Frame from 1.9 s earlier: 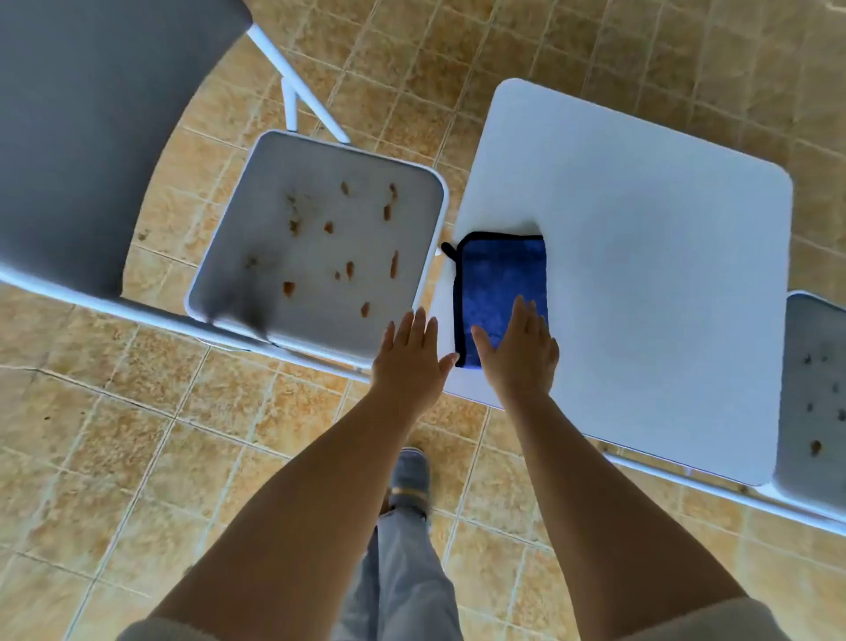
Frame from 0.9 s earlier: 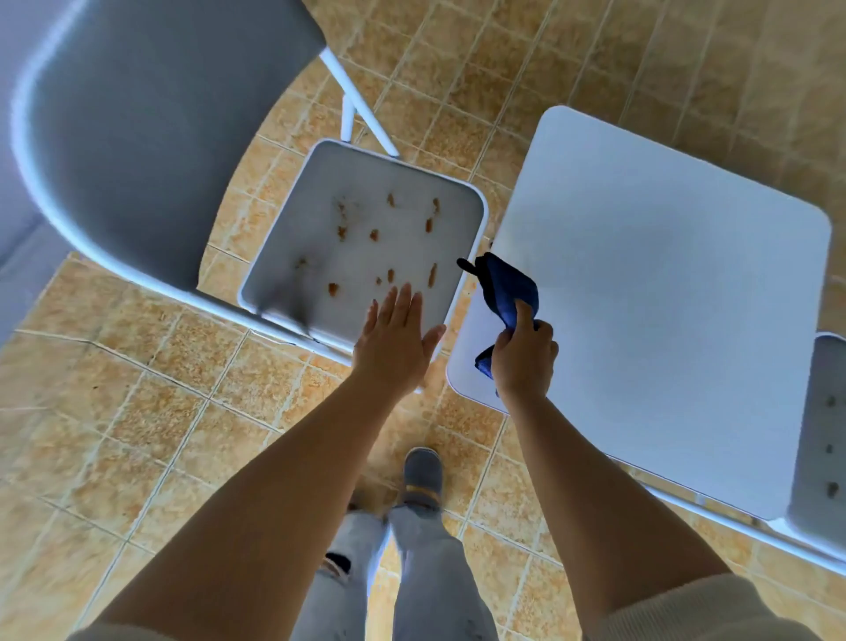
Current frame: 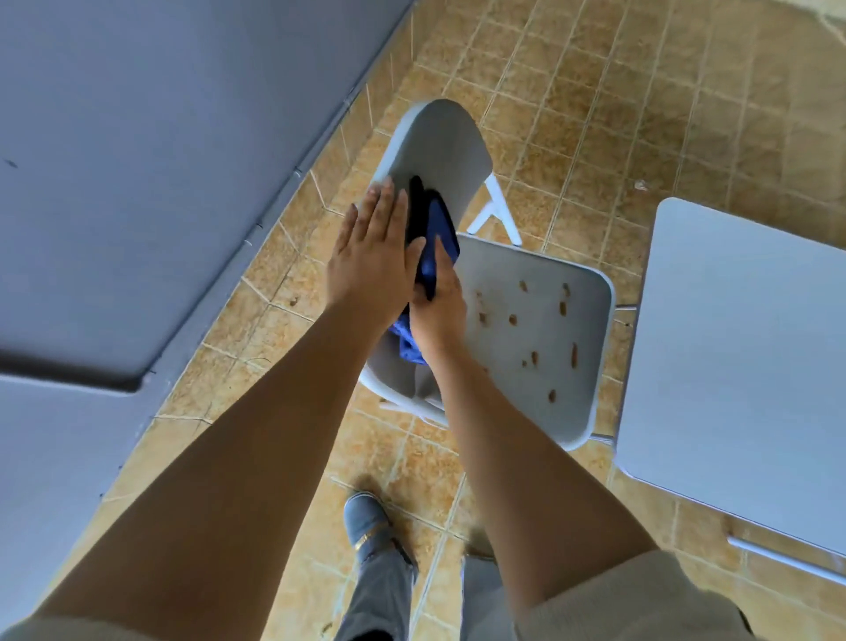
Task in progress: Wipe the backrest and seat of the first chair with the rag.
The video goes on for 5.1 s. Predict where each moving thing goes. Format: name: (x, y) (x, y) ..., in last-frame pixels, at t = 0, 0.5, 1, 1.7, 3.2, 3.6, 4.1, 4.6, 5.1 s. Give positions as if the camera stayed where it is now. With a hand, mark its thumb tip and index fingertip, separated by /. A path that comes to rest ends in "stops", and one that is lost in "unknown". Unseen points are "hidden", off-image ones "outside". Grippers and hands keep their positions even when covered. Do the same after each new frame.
blue rag with black trim: (428, 259) (427, 237) (436, 215) (457, 214) (445, 163) (432, 213) (398, 311) (423, 308) (435, 276)
left hand: (410, 232)/(387, 187) (402, 221)/(378, 182) (415, 195)/(394, 155) (413, 174)/(391, 134) (410, 171)/(392, 135) (400, 170)/(391, 141) (387, 224)/(371, 180) (387, 220)/(372, 180) (398, 175)/(385, 143)
right hand: (419, 286)/(435, 245) (413, 270)/(414, 237) (429, 253)/(432, 217) (453, 242)/(458, 212) (442, 203)/(451, 169) (421, 243)/(430, 207) (390, 339)/(397, 296) (421, 320)/(429, 286) (434, 290)/(443, 260)

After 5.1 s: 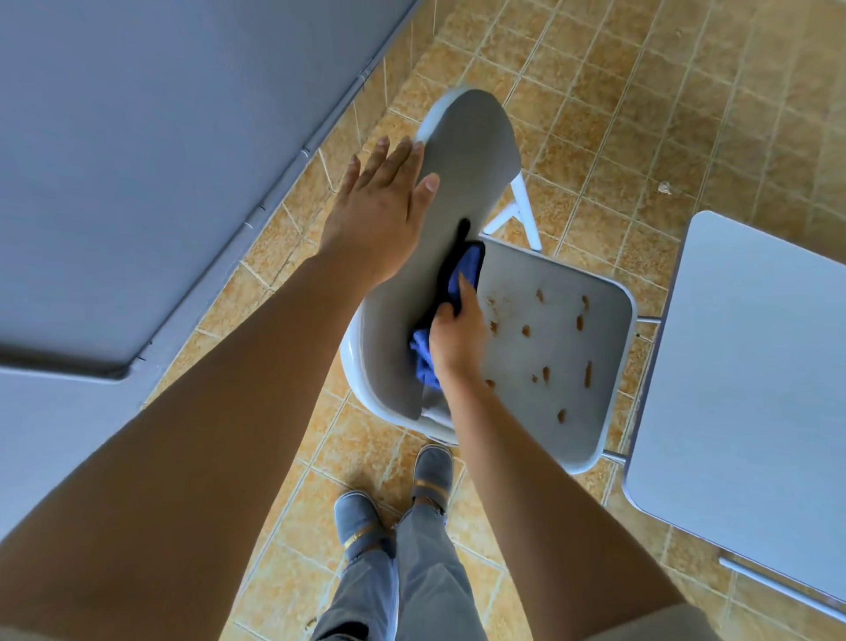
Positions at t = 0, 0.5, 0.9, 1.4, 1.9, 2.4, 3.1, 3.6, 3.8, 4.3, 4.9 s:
blue rag with black trim: (453, 291) (471, 250) (469, 223) (471, 194) (482, 137) (496, 158) (419, 330) (513, 426) (544, 408) (539, 389) (553, 381)
left hand: (424, 181)/(411, 140) (438, 169)/(422, 121) (436, 168)/(419, 120) (436, 166)/(414, 118) (432, 164)/(412, 118) (432, 162)/(413, 118) (391, 299)/(367, 236) (470, 407)/(448, 357) (497, 431)/(472, 391) (517, 438)/(487, 406) (519, 439)/(488, 406)
right hand: (452, 308)/(464, 273) (470, 261)/(478, 230) (466, 258)/(471, 220) (456, 244)/(458, 202) (471, 187)/(474, 146) (488, 180)/(499, 147) (406, 375)/(410, 325) (520, 446)/(518, 407) (552, 431)/(545, 395) (554, 430)/(534, 399) (574, 410)/(553, 387)

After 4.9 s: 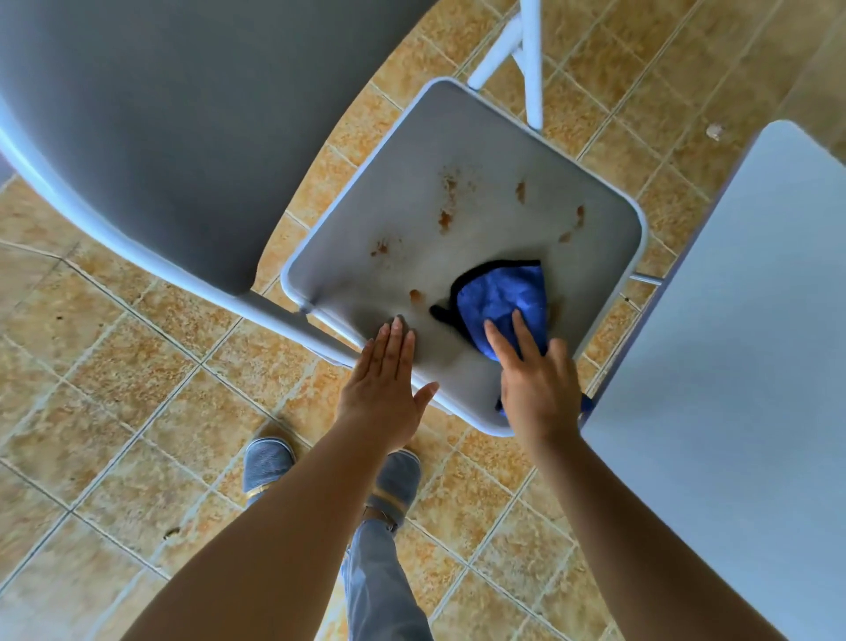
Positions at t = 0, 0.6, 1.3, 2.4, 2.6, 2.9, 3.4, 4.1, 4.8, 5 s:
blue rag with black trim: (505, 311) (510, 306) (541, 275) (566, 248) (577, 200) (487, 257) (469, 176) (401, 225) (464, 277) (528, 214)
left hand: (435, 376)/(404, 323) (430, 371)/(405, 322) (432, 370)/(402, 323) (439, 351)/(390, 328) (440, 351)/(390, 327) (442, 353)/(391, 328) (443, 354)/(392, 326) (441, 359)/(386, 329) stops
right hand: (522, 356)/(503, 318) (525, 353)/(516, 309) (538, 327)/(535, 280) (584, 288)/(565, 251) (552, 239)/(548, 200) (510, 304)/(480, 280) (473, 227)/(451, 192) (434, 264)/(399, 247) (514, 304)/(477, 289) (531, 248)/(512, 218)

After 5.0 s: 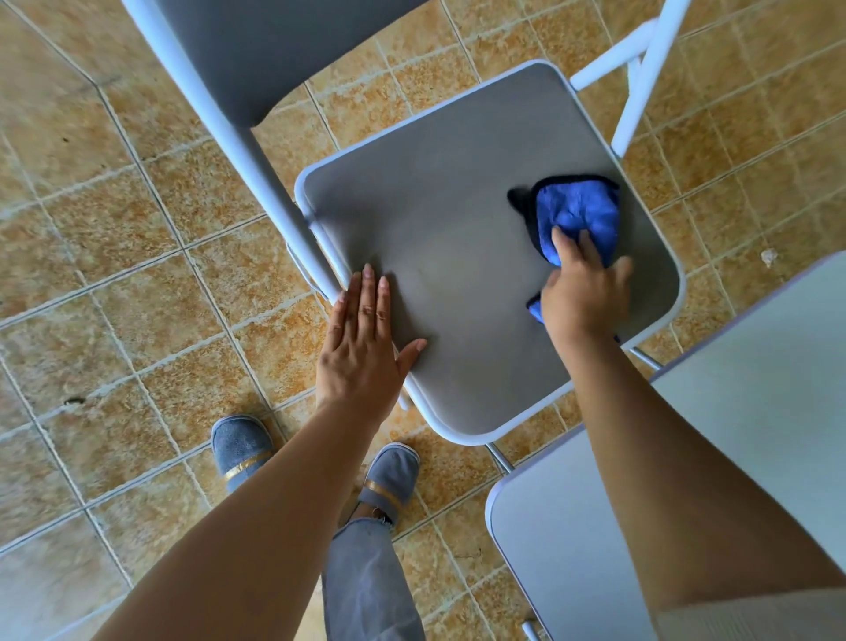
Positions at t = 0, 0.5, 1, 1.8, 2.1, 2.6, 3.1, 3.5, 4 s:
blue rag with black trim: (575, 227) (568, 248) (522, 235) (572, 164) (487, 160) (547, 181) (634, 236) (453, 281) (472, 247)
left hand: (420, 333)/(374, 274) (427, 277)/(391, 221) (447, 275)/(397, 218) (451, 278)/(396, 219) (452, 278)/(396, 220) (452, 280)/(395, 220) (444, 278)/(393, 223) (424, 328)/(367, 269) (427, 327)/(374, 266)
right hand: (563, 263)/(557, 226) (584, 296)/(564, 257) (550, 291)/(527, 251) (566, 213)/(558, 169) (502, 221)/(476, 181) (523, 246)/(516, 204) (601, 275)/(610, 235) (489, 347)/(451, 308) (487, 318)/(465, 274)

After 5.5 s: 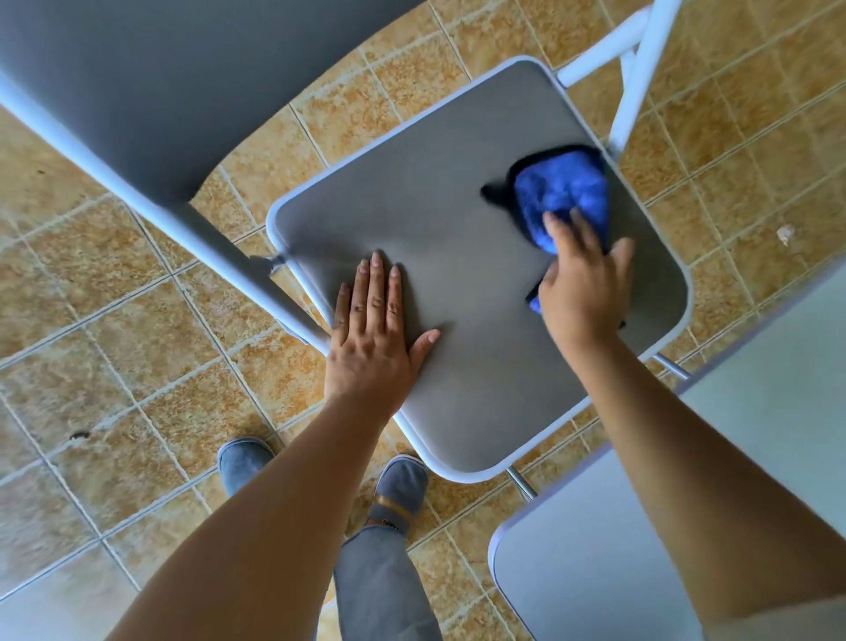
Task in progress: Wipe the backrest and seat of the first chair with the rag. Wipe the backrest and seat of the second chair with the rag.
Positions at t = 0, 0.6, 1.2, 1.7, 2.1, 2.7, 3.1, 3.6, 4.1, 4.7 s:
blue rag with black trim: (559, 205) (517, 218) (453, 196) (576, 271) (509, 344) (498, 307) (584, 207) (386, 261) (437, 462) hidden
left hand: (433, 325)/(385, 267) (433, 326)/(385, 268) (432, 327)/(384, 270) (427, 326)/(386, 270) (413, 317)/(387, 263) (420, 322)/(386, 264) (427, 328)/(386, 267) (387, 341)/(347, 283) (419, 439)/(369, 338) unknown
right hand: (568, 261)/(554, 218) (543, 274)/(518, 234) (479, 259)/(449, 220) (526, 334)/(534, 283) (525, 408)/(524, 348) (517, 382)/(507, 322) (551, 265)/(559, 207) (405, 321)/(380, 285) (440, 488)/(419, 435) unknown

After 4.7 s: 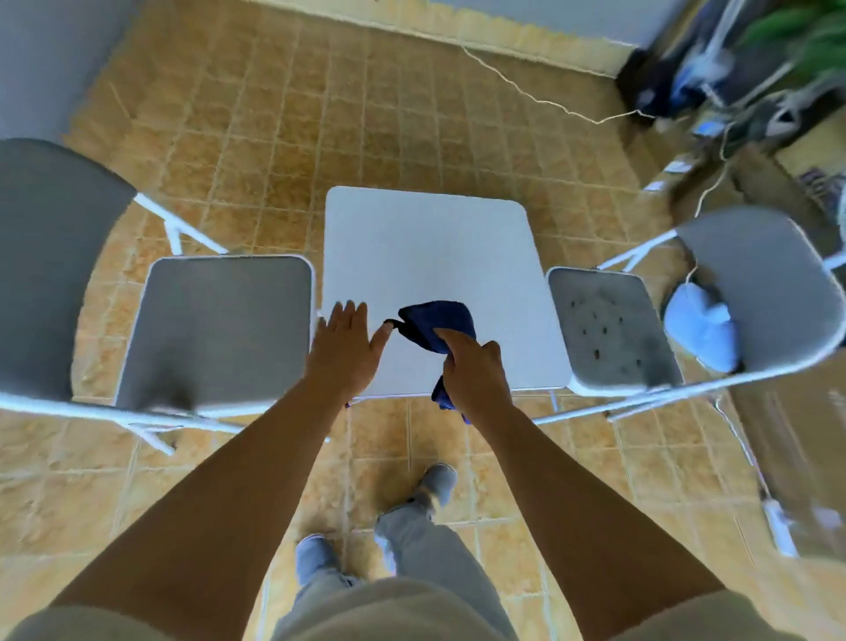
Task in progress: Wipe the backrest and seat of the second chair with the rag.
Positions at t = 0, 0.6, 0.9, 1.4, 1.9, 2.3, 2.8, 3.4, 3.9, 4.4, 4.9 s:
blue rag with black trim: (439, 334) (718, 379) (765, 363) (787, 300) (788, 267) (776, 266) (752, 261) (739, 245) (769, 254) (818, 292) (833, 313)
left hand: (394, 326)/(369, 302) (675, 339)/(648, 312) (719, 314)/(691, 293) (745, 262)/(728, 247) (743, 248)/(736, 231) (748, 238)/(744, 220) (747, 236)/(745, 219) (744, 228)/(746, 208) (754, 236)/(753, 217) (761, 269)/(762, 246) (759, 264)/(764, 245)
right hand: (465, 356)/(451, 326) (743, 401)/(732, 372) (777, 381)/(768, 356) (794, 316)/(792, 297) (780, 302)/(793, 270) (781, 294)/(782, 266) (757, 288)/(756, 266) (742, 264)/(738, 253) (766, 272)/(763, 257) (797, 317)/(818, 292) (829, 334)/(837, 313)

